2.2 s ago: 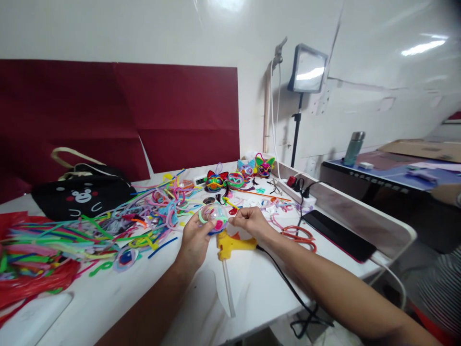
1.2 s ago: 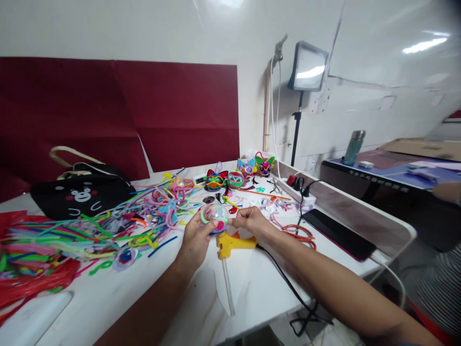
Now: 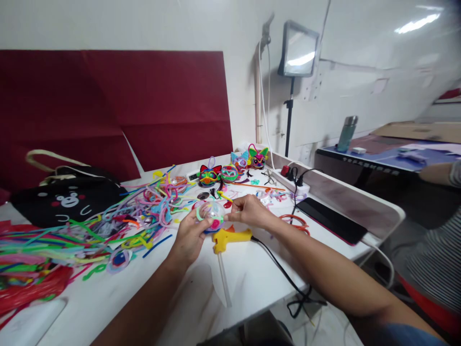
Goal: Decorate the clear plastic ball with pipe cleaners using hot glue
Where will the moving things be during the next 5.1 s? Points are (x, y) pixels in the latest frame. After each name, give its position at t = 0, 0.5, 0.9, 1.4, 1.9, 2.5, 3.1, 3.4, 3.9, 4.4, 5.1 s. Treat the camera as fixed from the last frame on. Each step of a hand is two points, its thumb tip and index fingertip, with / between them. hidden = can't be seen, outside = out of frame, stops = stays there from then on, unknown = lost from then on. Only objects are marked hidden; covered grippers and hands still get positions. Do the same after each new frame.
left hand: (216, 219)/(211, 207) (214, 219)/(213, 209) (214, 220)/(214, 212) (212, 219)/(207, 219) (211, 220)/(206, 219) (211, 220)/(210, 216) (211, 222)/(214, 211) (211, 223)/(214, 212) (209, 224)/(214, 211) (209, 225)/(214, 214) (207, 224)/(212, 208)
right hand: (226, 219)/(237, 218) (225, 221)/(236, 219) (222, 222)/(235, 219) (224, 225)/(232, 221) (225, 225)/(232, 221) (225, 225)/(233, 221) (226, 222)/(233, 218) (225, 223)/(233, 219) (225, 226)/(229, 210) (226, 229)/(224, 208) (225, 227)/(224, 205)

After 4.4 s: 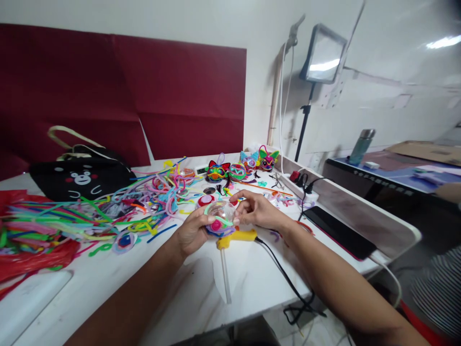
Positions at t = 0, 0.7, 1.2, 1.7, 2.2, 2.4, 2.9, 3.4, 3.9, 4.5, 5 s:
clear plastic ball decorated with pipe cleaners: (220, 218) (221, 217) (220, 212) (221, 207) stops
left hand: (217, 219)/(223, 208) (215, 217)/(221, 202) (208, 206)/(218, 199) (211, 213)/(214, 197) (219, 218)/(215, 196) (225, 216)/(216, 199) (226, 213)/(216, 204) (226, 214)/(216, 209) stops
right hand: (234, 225)/(232, 204) (234, 223)/(233, 201) (232, 217)/(235, 197) (233, 216)/(236, 194) (231, 212)/(237, 193) (229, 212)/(237, 194) (226, 216)/(236, 195) (226, 219)/(234, 194) (232, 218)/(233, 194) stops

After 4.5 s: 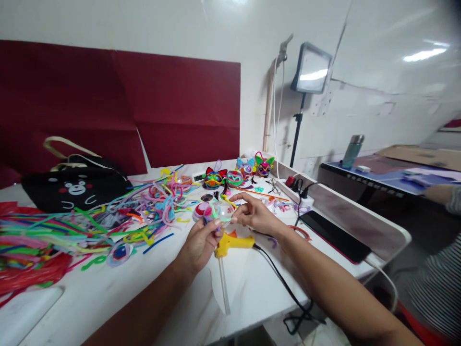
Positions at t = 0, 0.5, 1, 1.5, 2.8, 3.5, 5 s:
left hand: (223, 221)/(213, 221) (221, 220)/(213, 218) (218, 218)/(211, 218) (223, 222)/(213, 217) (212, 212)/(214, 210) (224, 221)/(215, 213) (217, 217)/(209, 214)
right hand: (230, 221)/(232, 203) (230, 223)/(233, 201) (228, 220)/(236, 202) (224, 222)/(235, 206) (227, 222)/(237, 204) (226, 224)/(236, 206) (228, 221)/(230, 216)

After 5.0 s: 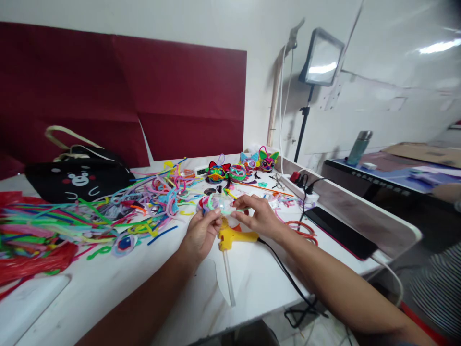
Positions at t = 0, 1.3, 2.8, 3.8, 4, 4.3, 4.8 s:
clear plastic ball decorated with pipe cleaners: (218, 205) (218, 204) (201, 196) (198, 196) (200, 196) stops
yellow hot glue gun: (230, 236) (230, 236) (226, 235) (236, 219) (233, 215) (238, 204) (237, 203)
left hand: (222, 210)/(213, 207) (220, 209)/(213, 209) (205, 201)/(195, 203) (198, 200)/(190, 203) (200, 200)/(192, 204) (201, 202)/(195, 204) (203, 202)/(197, 204)
right hand: (233, 214)/(235, 209) (231, 215)/(235, 213) (238, 244)/(230, 234) (243, 237)/(239, 213) (244, 234)/(239, 208) (249, 221)/(246, 199) (248, 219)/(246, 199)

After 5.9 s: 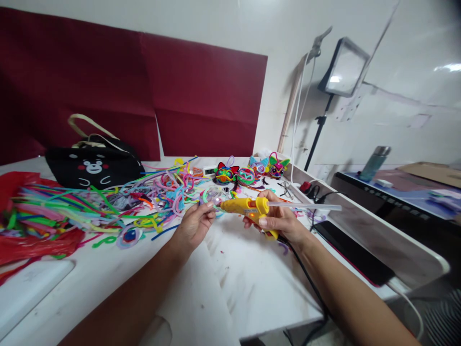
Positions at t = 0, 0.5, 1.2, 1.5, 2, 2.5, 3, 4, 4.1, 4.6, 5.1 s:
clear plastic ball decorated with pipe cleaners: (212, 197) (211, 197) (211, 196) (211, 198) (211, 198) (211, 198) (211, 198) (209, 195) (209, 195) (201, 189) (185, 181)
yellow hot glue gun: (249, 207) (249, 207) (249, 207) (248, 208) (248, 208) (248, 208) (248, 208) (248, 208) (249, 209) (247, 209) (240, 221)
left hand: (215, 203)/(202, 210) (215, 204)/(203, 209) (214, 203)/(202, 208) (215, 205)/(206, 206) (214, 204)/(204, 208) (214, 203)/(203, 208) (214, 204)/(203, 208) (210, 202)/(201, 205) (209, 201)/(200, 205) (199, 196)/(188, 200) (186, 191)/(175, 194)
right hand: (261, 224)/(261, 204) (260, 226)/(263, 205) (260, 225)/(264, 204) (259, 226)/(264, 205) (259, 226)/(265, 205) (259, 226)/(266, 205) (259, 226)/(266, 205) (259, 227)/(264, 205) (260, 229)/(264, 206) (248, 223)/(257, 206) (246, 233)/(247, 217)

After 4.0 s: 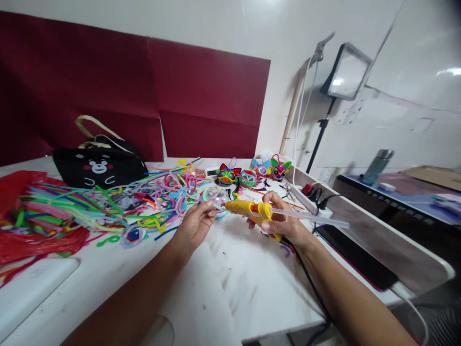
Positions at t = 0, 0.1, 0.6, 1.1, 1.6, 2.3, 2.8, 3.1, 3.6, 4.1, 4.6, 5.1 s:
clear plastic ball decorated with pipe cleaners: (212, 196) (213, 196) (205, 190) (189, 181) (208, 195) (215, 200) (218, 201) (218, 202) (221, 202) (222, 199) (224, 198) (226, 196)
yellow hot glue gun: (251, 210) (252, 210) (250, 210) (243, 222) (236, 247) stops
left hand: (213, 203)/(204, 205) (212, 202)/(204, 206) (202, 197)/(192, 200) (190, 192)/(179, 194) (210, 200)/(200, 203) (220, 204)/(207, 211) (222, 206)/(211, 210) (222, 208)/(212, 210) (227, 208)/(216, 204) (234, 212)/(217, 190) (234, 211)/(221, 194) (230, 212)/(220, 197)
right hand: (262, 228)/(267, 207) (263, 230)/(267, 207) (251, 224)/(260, 207) (249, 234)/(250, 218) (236, 229)/(235, 220) (227, 210)/(228, 212) (227, 208)/(230, 211) (226, 209)/(234, 212) (228, 211)/(232, 210) (239, 211)/(239, 209) stops

